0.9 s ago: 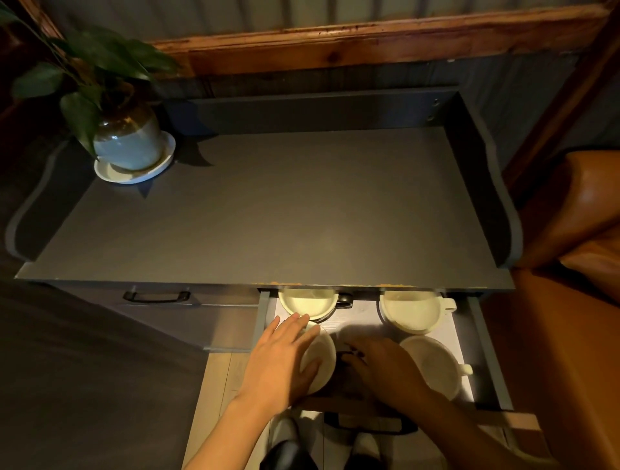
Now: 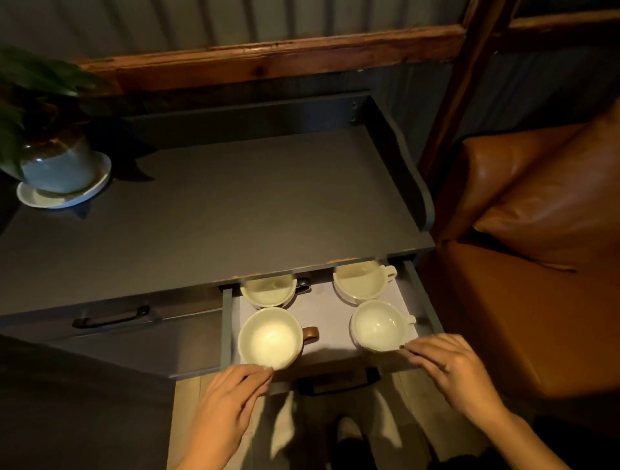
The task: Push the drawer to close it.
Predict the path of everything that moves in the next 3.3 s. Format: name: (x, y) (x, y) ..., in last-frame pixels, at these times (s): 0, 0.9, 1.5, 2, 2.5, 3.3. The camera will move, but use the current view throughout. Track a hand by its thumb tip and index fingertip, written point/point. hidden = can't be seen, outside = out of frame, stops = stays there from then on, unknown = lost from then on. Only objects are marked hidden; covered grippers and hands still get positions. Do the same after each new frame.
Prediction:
gray drawer with black handle: (331, 339) (327, 328) (325, 300) (323, 297) (321, 289) (318, 286)
left hand: (273, 379)/(276, 379) (250, 402)/(265, 360) (263, 307)/(246, 285) (290, 295)/(264, 273) (282, 304)/(264, 286) (271, 297)/(262, 284)
right hand: (406, 350)/(402, 350) (406, 346)/(401, 329) (384, 284)/(391, 275) (352, 286)/(372, 254) (347, 270)/(372, 264) (356, 264)/(364, 266)

